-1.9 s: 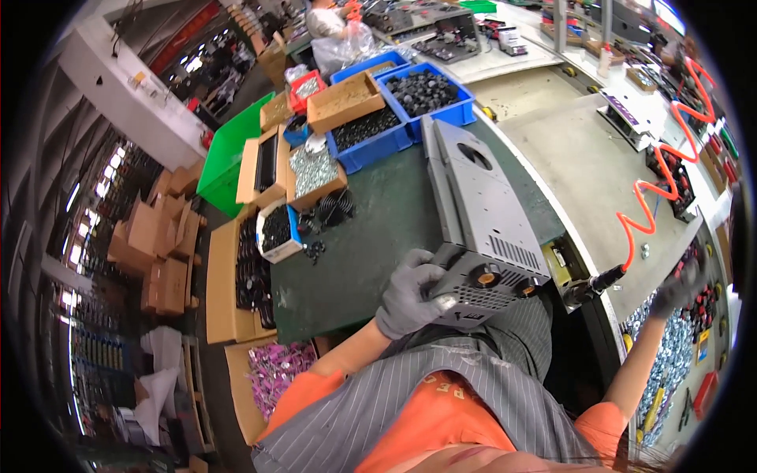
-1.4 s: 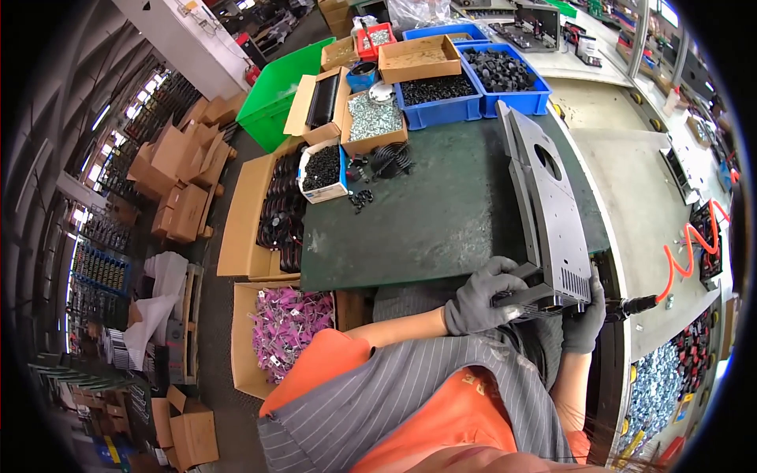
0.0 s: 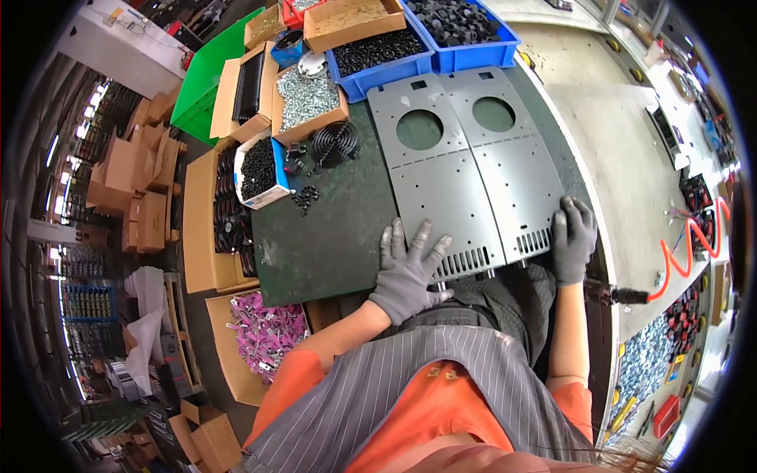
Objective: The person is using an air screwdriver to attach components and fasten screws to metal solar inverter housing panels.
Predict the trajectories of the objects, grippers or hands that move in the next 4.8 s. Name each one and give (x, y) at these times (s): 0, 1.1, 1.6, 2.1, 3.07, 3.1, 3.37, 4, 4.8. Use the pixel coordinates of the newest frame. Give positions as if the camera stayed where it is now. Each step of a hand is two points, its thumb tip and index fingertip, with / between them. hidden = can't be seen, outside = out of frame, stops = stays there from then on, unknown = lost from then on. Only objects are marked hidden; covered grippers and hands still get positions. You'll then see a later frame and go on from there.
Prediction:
left hand: (453, 295)/(448, 239) (440, 259)/(430, 214) (439, 264)/(424, 218) (438, 258)/(425, 212) (437, 253)/(429, 211) (437, 253)/(430, 211) (437, 256)/(428, 212) (434, 254)/(424, 204) (475, 220)/(472, 162)
right hand: (566, 214)/(570, 200) (379, 164)/(386, 117) (476, 50)/(487, 26) (450, 49)/(453, 14) (459, 41)/(470, 20) (461, 42)/(471, 20) (468, 37)/(469, 26) (488, 99)/(480, 89) (495, 226)/(518, 167)

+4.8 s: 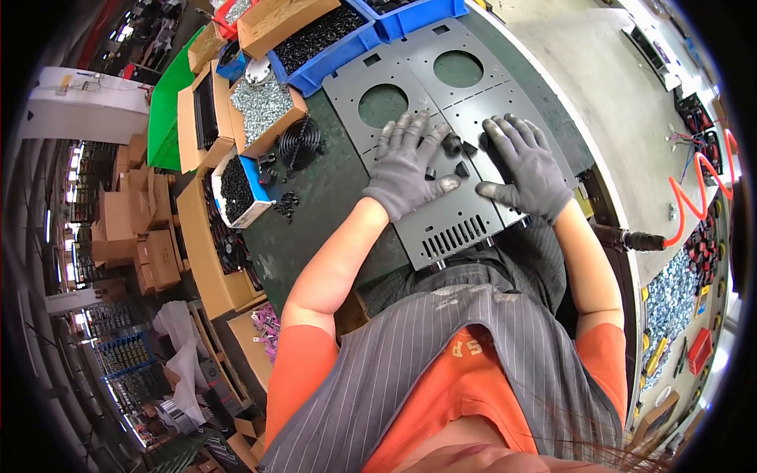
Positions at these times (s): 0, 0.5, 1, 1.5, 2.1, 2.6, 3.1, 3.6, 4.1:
air screwdriver: (627, 240) (627, 240) (627, 240) (627, 240) (627, 240) (628, 236) (626, 235) (672, 244) (560, 189)
black rubber foot: (452, 144) (452, 144) (461, 172) (463, 168) stops
black rubber foot: hidden (479, 161) (492, 174) stops
handful of silver screws: hidden hidden hidden hidden hidden (256, 113) (242, 112) (287, 166) (416, 225)
left hand: (462, 185)/(445, 126) (433, 210)/(433, 179) (469, 205)/(475, 183) (424, 213)/(430, 191) (282, 106)/(269, 95) (253, 95)/(259, 94) (232, 101)/(236, 95) (275, 143)/(293, 131) (414, 196)/(442, 190)
right hand: (483, 189)/(495, 120) (510, 155)/(510, 135) (500, 193)/(496, 166) (478, 170)/(474, 153) (545, 261)/(542, 266) (615, 248)/(623, 232) (603, 241)/(613, 219) (683, 246)/(670, 217) (501, 220)/(539, 158)

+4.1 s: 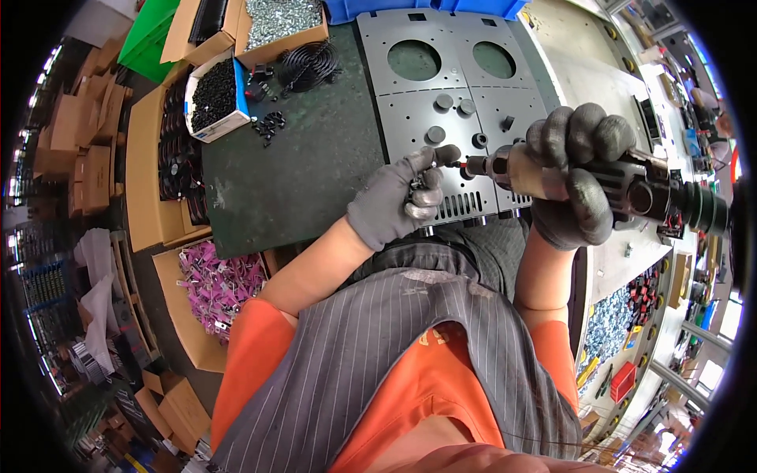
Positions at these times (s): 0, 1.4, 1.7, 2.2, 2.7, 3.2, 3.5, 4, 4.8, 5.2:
air screwdriver: (603, 183) (613, 177) (591, 147) (561, 85) (444, 15) (419, 14) (399, 13) (583, 117) (593, 94) (571, 58)
black rubber foot: (444, 103) (444, 103) (438, 100) (389, 95) (390, 105) stops
handful of silver screws: (419, 182) (412, 167) hidden hidden hidden (358, 137) (378, 166) (405, 170) hidden hidden
left hand: (428, 152)/(456, 155) (421, 128)/(445, 139) (453, 109)/(449, 98) (397, 104)/(390, 86) (401, 114)/(392, 97) (370, 107)/(377, 103) (385, 140)/(403, 138) (411, 141)/(432, 140) (474, 113)/(468, 99) (458, 107)/(458, 93)
right hand: (576, 187)/(613, 151) (631, 178)/(643, 132) (593, 138)/(602, 98) (543, 70)/(548, 36) (403, 24)/(414, 5) (383, 39)/(382, 18) (374, 47)/(368, 23) (544, 126)/(541, 72) (573, 91)/(564, 68) (544, 54)/(541, 41)

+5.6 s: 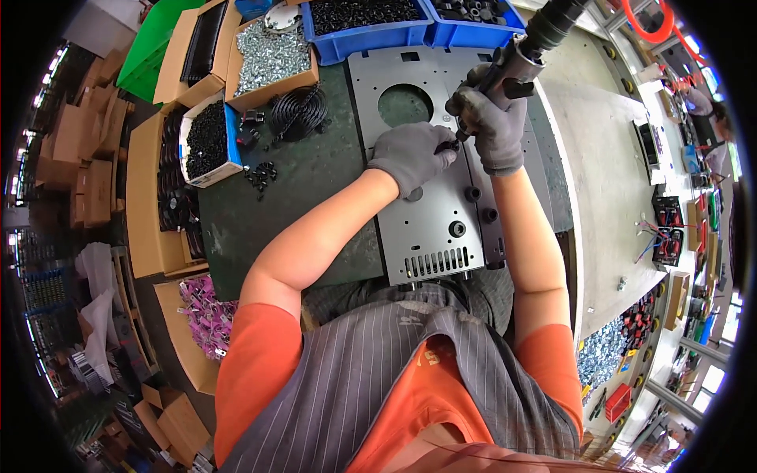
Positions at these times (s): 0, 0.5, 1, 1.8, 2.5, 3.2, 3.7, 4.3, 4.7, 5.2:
air screwdriver: (515, 69) (496, 69) (611, 200) (630, 221) (559, 83) (512, 70) (630, 231) (639, 234) (635, 204) (626, 123)
black rubber foot: (472, 194) (472, 194) (472, 194) (472, 194) (473, 140) stops
black rubber foot: (498, 173) (498, 173) (498, 173) (498, 173) (498, 173) (498, 173) (498, 173) (498, 173) (484, 130) (525, 138)
handful of silver screws: hidden (379, 160) (430, 203) hidden hidden (417, 171) (451, 223) hidden hidden hidden
left hand: (452, 155)/(447, 140) (387, 131)/(406, 134) (435, 178)/(456, 179) (476, 180)/(481, 181) (476, 148)/(468, 137) (432, 145)/(448, 144) (463, 183)/(476, 219) (493, 187)/(494, 182) (488, 133)/(479, 124) (530, 148)/(524, 134)
right hand: (469, 95)/(473, 77) (459, 91)/(459, 73) (586, 209)/(590, 154) (623, 224)/(623, 176) (518, 88)/(524, 72) (484, 85)/(483, 65) (596, 237)/(610, 180) (631, 238)/(633, 194) (618, 203)/(619, 170) (598, 117)/(601, 104)

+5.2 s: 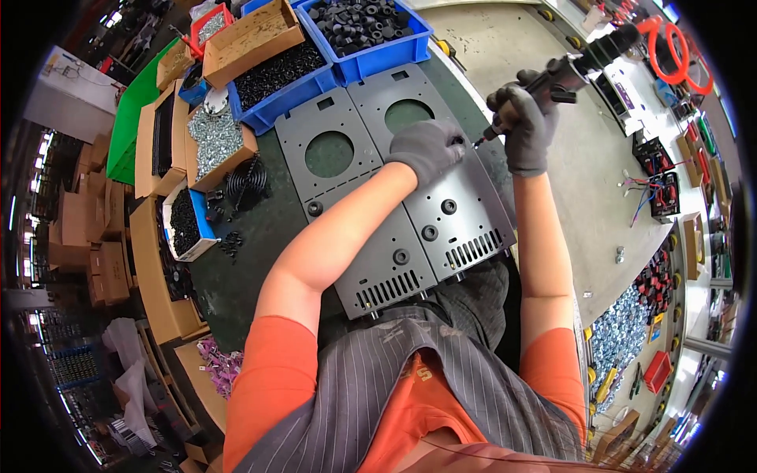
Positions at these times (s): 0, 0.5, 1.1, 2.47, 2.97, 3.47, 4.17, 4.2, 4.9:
air screwdriver: (554, 83) (496, 61) (549, 75) (617, 225) (595, 197) (581, 181) (585, 277) (583, 277) (585, 302)
black rubber foot: (448, 207) (448, 207) (448, 207) (457, 197) (508, 232) stops
left hand: (466, 150)/(460, 137) (464, 150)/(457, 143) (390, 174)/(407, 172) (464, 208)/(458, 186) (508, 240)/(504, 224) (471, 188)/(477, 179) (435, 249)/(456, 269) (437, 252)/(458, 273) (443, 254)/(469, 279)
right hand: (518, 91)/(520, 75) (463, 87)/(467, 74) (502, 87)/(501, 62) (602, 227)/(598, 192) (558, 203)/(567, 175) (531, 205)/(536, 177) (549, 288)/(563, 226) (544, 291)/(560, 229) (550, 315)/(573, 254)

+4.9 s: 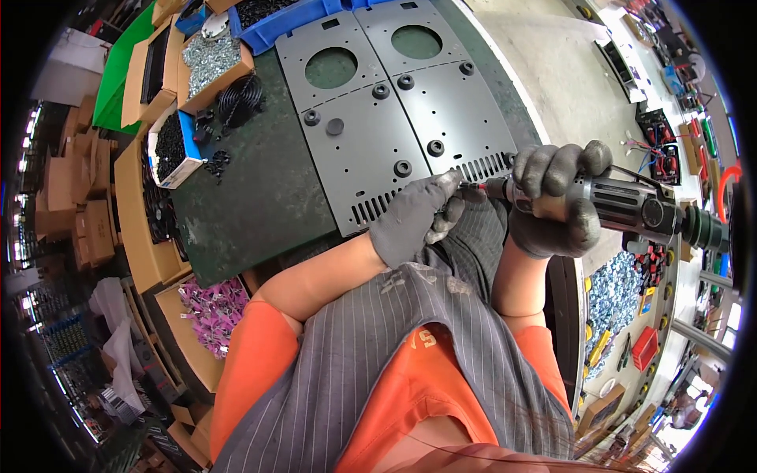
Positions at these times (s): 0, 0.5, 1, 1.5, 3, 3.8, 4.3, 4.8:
air screwdriver: (615, 203) (606, 178) (541, 115) (538, 106) (590, 160) (513, 132) (505, 140) (469, 117)
black rubber foot: (402, 168) (402, 168) (402, 168) (402, 168) (411, 158) (429, 189) hidden hidden
black rubber foot: (435, 148) (442, 157) (455, 181) (451, 180) (451, 180) hidden hidden hidden
handful of silver screws: hidden hidden hidden (369, 149) hidden hidden (367, 169) (361, 171)
left hand: (450, 166)/(476, 198) (444, 169)/(441, 149) (456, 193)/(445, 176) (384, 119)/(393, 112) (422, 170)/(418, 141) (421, 189)/(421, 172) (375, 144)/(394, 137) (368, 143)/(378, 130)
right hand: (579, 217)/(599, 152) (582, 183)/(581, 137) (470, 150)/(481, 113) (485, 147)/(480, 98) (576, 161)/(567, 116) (436, 174)/(448, 127) (425, 192)/(439, 154) (418, 175)/(410, 123)

